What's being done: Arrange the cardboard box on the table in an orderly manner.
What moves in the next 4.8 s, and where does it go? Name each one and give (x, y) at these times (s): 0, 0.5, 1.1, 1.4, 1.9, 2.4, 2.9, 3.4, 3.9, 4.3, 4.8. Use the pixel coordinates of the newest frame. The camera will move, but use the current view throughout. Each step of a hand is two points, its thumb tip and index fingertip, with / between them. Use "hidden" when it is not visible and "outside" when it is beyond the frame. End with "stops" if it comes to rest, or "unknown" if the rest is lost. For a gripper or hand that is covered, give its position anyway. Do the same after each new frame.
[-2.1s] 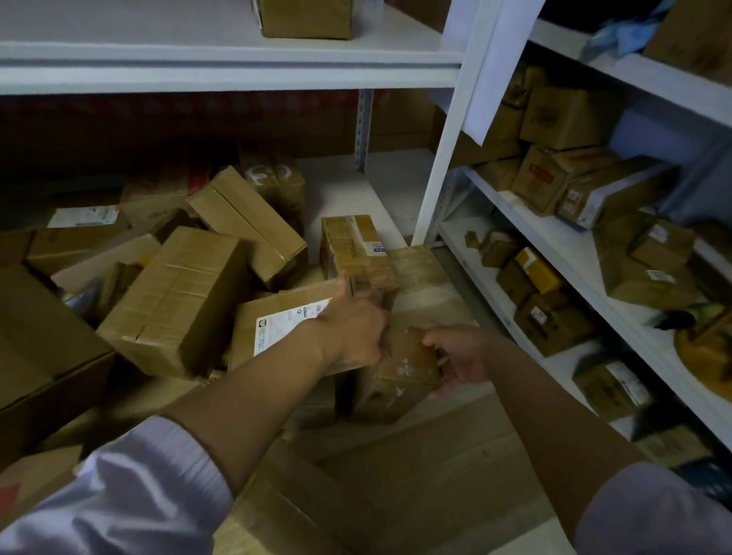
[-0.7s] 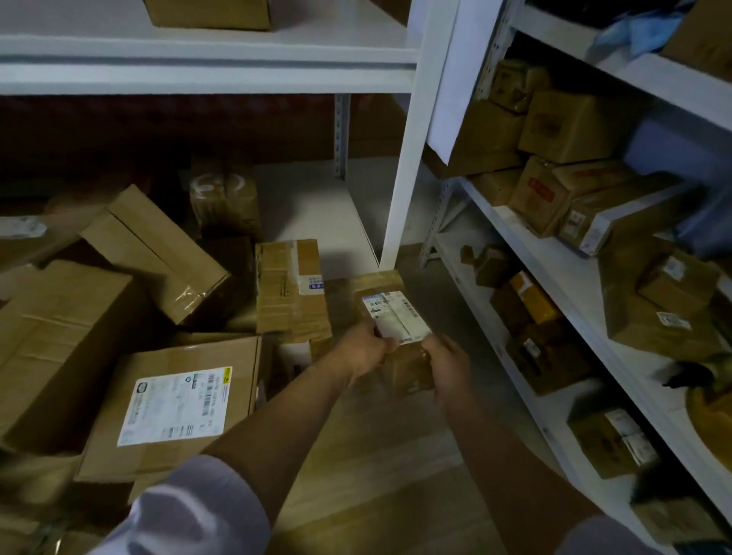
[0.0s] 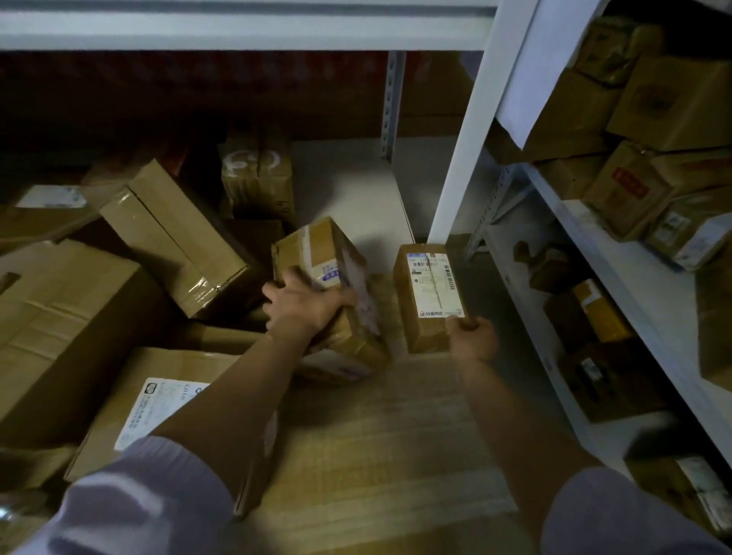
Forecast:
box with blue-and-white tape: (329, 298) (357, 295) (367, 297) (365, 290) stops
flat box with yellow-cornered label: (160, 412) (160, 412) (160, 412) (160, 412) (199, 432) (349, 442) (454, 463) (454, 428) (456, 413) stops
long OSITREE box: hidden hidden hidden hidden hidden (203, 429) (203, 429) (203, 429) (203, 429) (207, 412) (204, 431)
left hand: (357, 292)/(295, 266) (344, 292)/(319, 287) (333, 301)/(330, 294) (265, 304)/(257, 288) (153, 411)/(129, 395) (287, 419)/(268, 376) (420, 488)/(422, 481) (425, 469)/(428, 443) (316, 408)/(323, 409) (247, 499)/(163, 426) (92, 458)/(159, 457)
right hand: (449, 316)/(464, 320) (438, 327)/(457, 305) (444, 333)/(450, 304) (432, 333)/(434, 348) (260, 413)/(277, 405) (422, 462)/(422, 451) (508, 499)/(503, 513) (507, 458)/(507, 489) (455, 416)/(458, 417) (268, 446)/(271, 452) (272, 451)/(250, 464)

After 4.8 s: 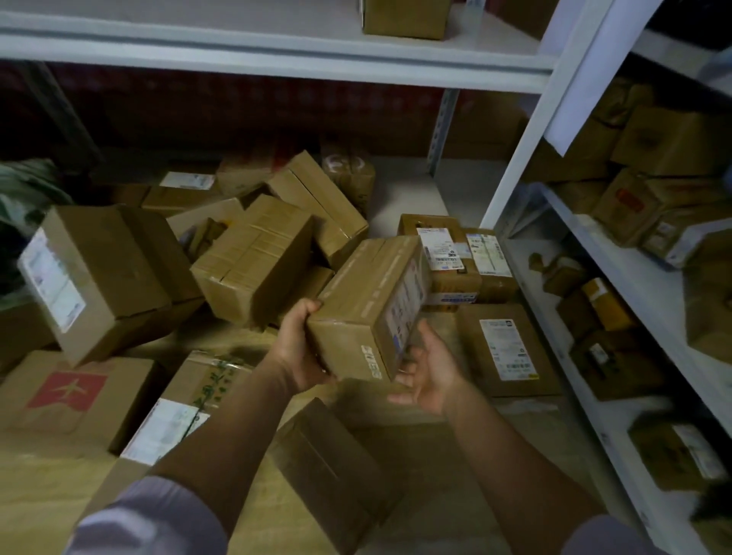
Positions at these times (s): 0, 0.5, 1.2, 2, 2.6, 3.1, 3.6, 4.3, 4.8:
long OSITREE box: (372, 307) (389, 297) (456, 351) (450, 333) stops
wide box with black-and-white label: (319, 206) (319, 206) (319, 206) (319, 206) (312, 198) (338, 211) (372, 221) (370, 194) (404, 194)
taped box with red-marked label: (254, 260) (254, 260) (254, 260) (254, 260) (264, 243) (266, 238) (248, 259) stops
left hand: (324, 304)/(346, 318) (330, 328)/(363, 342) (444, 378)/(435, 372) (333, 276)/(333, 276) (294, 243)/(267, 202) (295, 243)/(268, 201) (337, 243)/(333, 241) (389, 187)/(347, 222) (385, 218)/(386, 228)
right hand: (415, 320)/(388, 341) (407, 317)/(385, 316) (480, 381)/(476, 387) (400, 280)/(407, 275) (313, 260)/(350, 208) (340, 236)/(380, 209) (384, 246)/(426, 223) (407, 244)/(406, 214) (431, 231)/(424, 259)

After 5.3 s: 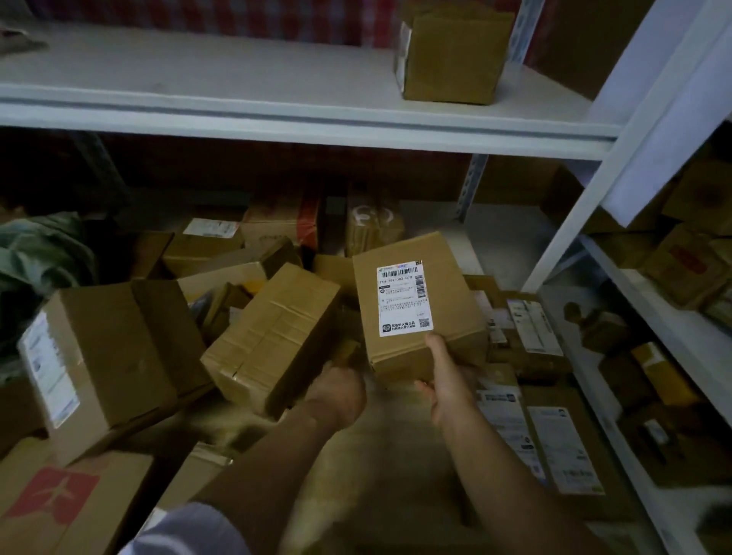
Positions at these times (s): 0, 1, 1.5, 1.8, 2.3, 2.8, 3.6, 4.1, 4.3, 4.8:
wide box with black-and-white label: (416, 302) (394, 322) stops
taped box with red-marked label: (273, 336) (273, 336) (273, 336) (273, 336) (272, 335) (293, 356) (395, 400) (415, 440) (409, 452) (416, 433)
left hand: (359, 376)/(354, 379) (332, 399)/(322, 391) (334, 404)/(324, 397) (353, 364)/(346, 325) (288, 398)/(228, 319) (282, 463)/(286, 404) (335, 425)/(338, 430) (379, 438)/(357, 434) (370, 451)/(365, 469) (376, 455)/(373, 459)
right hand: (422, 333)/(441, 344) (394, 338)/(408, 363) (397, 343)/(402, 360) (388, 358)/(388, 361) (326, 383)/(320, 382) (278, 357)/(323, 359) (429, 408)/(423, 400) (434, 469)/(450, 476) (428, 480)/(451, 491) (432, 473)/(443, 482)

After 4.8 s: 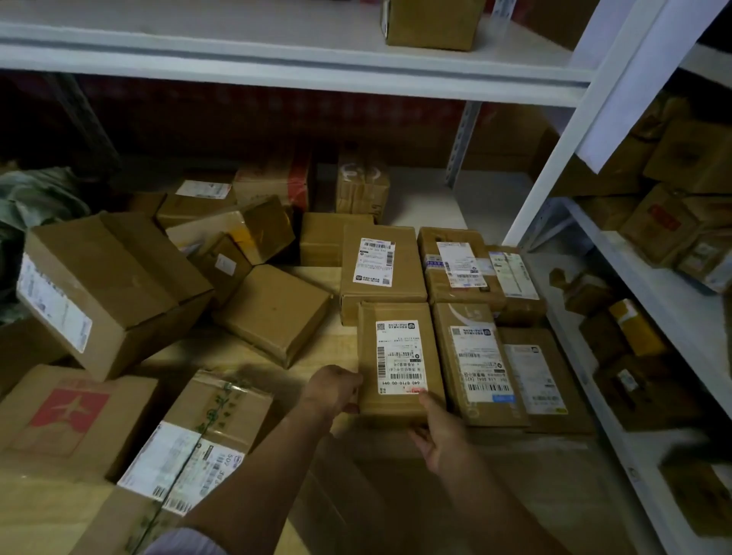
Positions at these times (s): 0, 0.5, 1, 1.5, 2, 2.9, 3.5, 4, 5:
medium box with pale label: (349, 503) (349, 503) (360, 501) (360, 445) (430, 485) (581, 487) (607, 499) stops
long box with green-printed tape: (189, 463) (189, 463) (189, 463) (189, 463) (189, 463) (189, 463) (189, 463) (189, 463) (259, 483)
left hand: (361, 376)/(359, 381) (310, 399)/(301, 406) (313, 449)/(305, 468) (293, 445)/(319, 387) (383, 464)/(383, 456) (570, 542)/(562, 515) (408, 459)/(406, 467) (115, 472)/(123, 471) (177, 494)/(183, 522)
right hand: (412, 392)/(423, 404) (400, 424)/(404, 437) (411, 493)/(411, 515) (461, 452)/(408, 487) (489, 507)/(482, 513) (634, 540)/(615, 530) (545, 487)/(528, 487) (270, 502)/(269, 507) outside/(301, 539)

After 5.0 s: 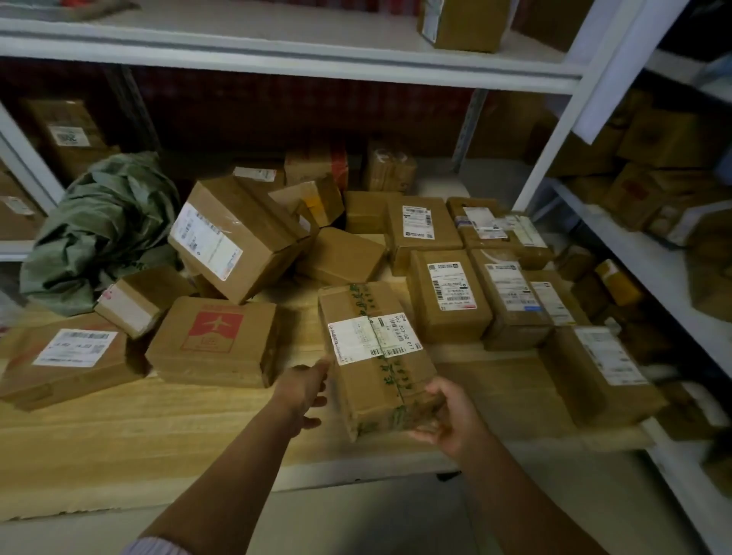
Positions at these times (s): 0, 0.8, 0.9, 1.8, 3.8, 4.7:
long box with green-printed tape: (377, 357) (485, 415) (497, 414) (526, 388) (520, 389) (519, 375)
left hand: (330, 358)/(332, 381) (449, 449)/(450, 436) (460, 439)/(457, 423) (468, 334)/(441, 346) (498, 353)/(458, 354) (412, 295)/(401, 307)
right hand: (420, 393)/(413, 389) (516, 439)/(500, 426) (525, 444)/(512, 435) (606, 390)/(593, 400) (599, 343)/(607, 353) (527, 256)/(520, 270)

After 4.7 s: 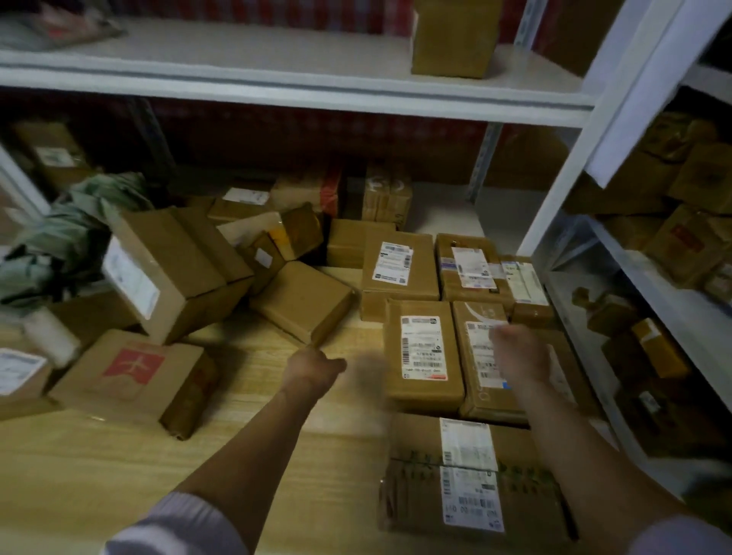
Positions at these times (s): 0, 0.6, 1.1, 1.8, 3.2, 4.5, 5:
large box with label on end: (177, 270) (177, 270) (178, 271) (244, 267) (357, 453) hidden hidden
left hand: (344, 359)/(332, 371) (147, 225)/(160, 245) (71, 251)/(65, 250) (130, 210)/(143, 200) (286, 386)/(299, 374) (233, 226)/(237, 231) (226, 228)/(231, 236)
right hand: (494, 327)/(483, 342) (199, 265)/(249, 248) (142, 300)/(204, 227) (197, 251)/(257, 250) (348, 478)/(362, 532) (282, 194)/(319, 227) (278, 201)/(300, 226)

